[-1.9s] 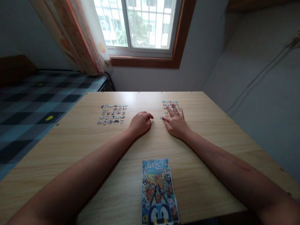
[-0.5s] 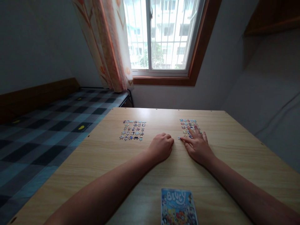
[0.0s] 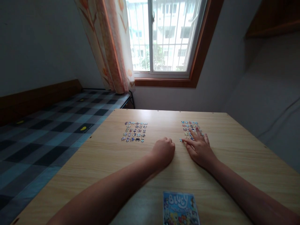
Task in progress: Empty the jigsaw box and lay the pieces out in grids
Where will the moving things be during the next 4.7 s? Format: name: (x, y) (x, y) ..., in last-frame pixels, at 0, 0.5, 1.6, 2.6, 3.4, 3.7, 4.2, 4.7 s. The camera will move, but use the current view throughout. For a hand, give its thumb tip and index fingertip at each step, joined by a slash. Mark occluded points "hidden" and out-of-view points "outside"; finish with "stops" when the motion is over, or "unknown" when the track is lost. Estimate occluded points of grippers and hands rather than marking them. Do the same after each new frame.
blue patterned jigsaw piece: (142, 140) (142, 140) (142, 140) (179, 141) hidden hidden hidden (181, 142)
left hand: (171, 150)/(171, 150) (167, 152)/(161, 139) (176, 148)/(179, 148) (179, 142)/(179, 143) (180, 141)/(180, 142) stops

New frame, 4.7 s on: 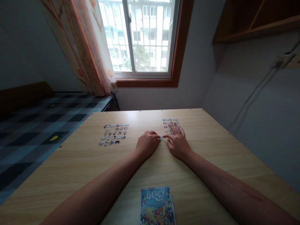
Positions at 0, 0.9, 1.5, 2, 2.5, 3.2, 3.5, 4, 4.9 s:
multicolored jigsaw piece: (107, 130) (107, 130) (107, 130) (107, 130) (106, 131) (106, 132) (105, 133) (152, 133) (160, 138)
left hand: (159, 139)/(161, 139) (159, 136)/(160, 133) (153, 141)/(150, 144) (96, 132)/(92, 134) (107, 131)/(104, 131) (108, 132)/(105, 133) (106, 131)/(103, 133) (149, 131)/(152, 131) (160, 139)/(162, 138)
right hand: (169, 141)/(163, 137) (171, 140)/(165, 138) (176, 141)/(169, 143) (174, 140)/(171, 146) (173, 139)/(170, 144) (172, 139)/(168, 143) (172, 139)/(168, 143) (172, 138)/(166, 137) (167, 139)/(161, 137)

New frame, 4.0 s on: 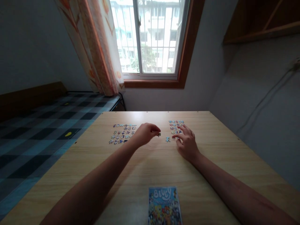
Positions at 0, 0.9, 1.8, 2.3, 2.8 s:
multicolored jigsaw piece: (159, 134) (167, 139) (169, 138) (169, 139) hidden
left hand: (157, 132)/(159, 132) (167, 140)/(169, 139) (170, 143)/(170, 144) (168, 142)/(170, 140) (170, 143)/(172, 144)
right hand: (179, 140)/(173, 138) (174, 141)/(168, 139) (173, 140)/(168, 140) (177, 141)/(170, 138) (177, 140)/(172, 140)

